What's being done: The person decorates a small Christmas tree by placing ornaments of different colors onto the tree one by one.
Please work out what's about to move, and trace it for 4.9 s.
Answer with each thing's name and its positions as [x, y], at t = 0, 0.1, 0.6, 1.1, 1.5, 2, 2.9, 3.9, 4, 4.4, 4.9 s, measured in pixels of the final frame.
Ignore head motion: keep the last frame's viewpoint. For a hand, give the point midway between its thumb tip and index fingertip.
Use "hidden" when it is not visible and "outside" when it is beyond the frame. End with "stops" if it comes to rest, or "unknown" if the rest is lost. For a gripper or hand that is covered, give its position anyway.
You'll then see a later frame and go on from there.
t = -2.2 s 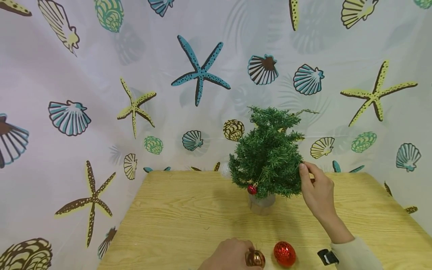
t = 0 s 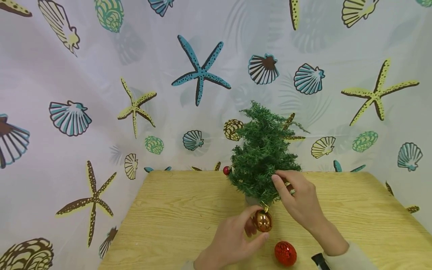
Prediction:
shiny gold ball ornament: [263, 221] [262, 219] [263, 213] [260, 207] [262, 208] [268, 210] [271, 196] [279, 171] [278, 170] [278, 174] [278, 174]
left hand: [264, 216] [265, 214] [264, 209] [263, 204] [264, 204] [269, 208] [271, 171] [273, 150] [272, 150] [271, 153] [270, 160]
right hand: [273, 174] [271, 176] [264, 179] [263, 188] [262, 193] [267, 183] [275, 168] [279, 147] [279, 148] [278, 152] [281, 154]

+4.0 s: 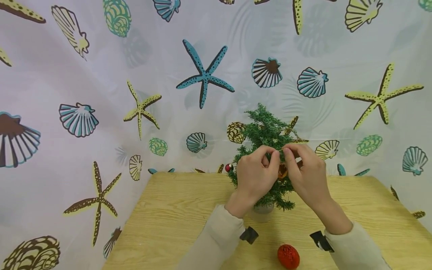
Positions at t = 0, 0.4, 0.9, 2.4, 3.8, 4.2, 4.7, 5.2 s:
left hand: [275, 152] [274, 156] [273, 162] [272, 213] [284, 245] [284, 246] [286, 248] [287, 248]
right hand: [282, 150] [281, 154] [284, 157] [291, 160] stops

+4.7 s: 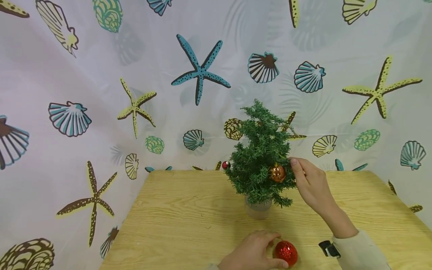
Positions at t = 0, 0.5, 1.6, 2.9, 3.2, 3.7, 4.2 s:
small green Christmas tree: [261, 157] [261, 157] [260, 157] [257, 160] [255, 159] [253, 161] [249, 162]
large red ball ornament: [286, 254] [285, 254] [285, 254] [285, 248] [285, 245] [288, 238] [284, 233]
left hand: [284, 245] [285, 245] [285, 247] [284, 241] [284, 238] [286, 232] [283, 227]
right hand: [289, 159] [288, 159] [288, 160] [268, 173] [263, 174] [254, 176] [242, 178]

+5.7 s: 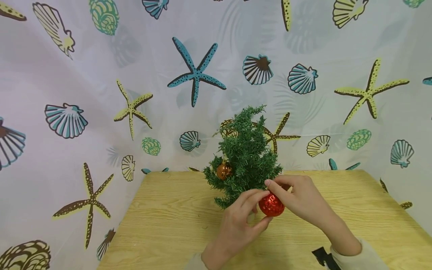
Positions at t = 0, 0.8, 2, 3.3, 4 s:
large red ball ornament: [271, 203] [274, 201] [275, 201] [275, 194] [275, 201]
left hand: [269, 202] [271, 200] [269, 179] [268, 173] [270, 176]
right hand: [265, 185] [270, 176] [273, 180] [274, 170] [274, 173]

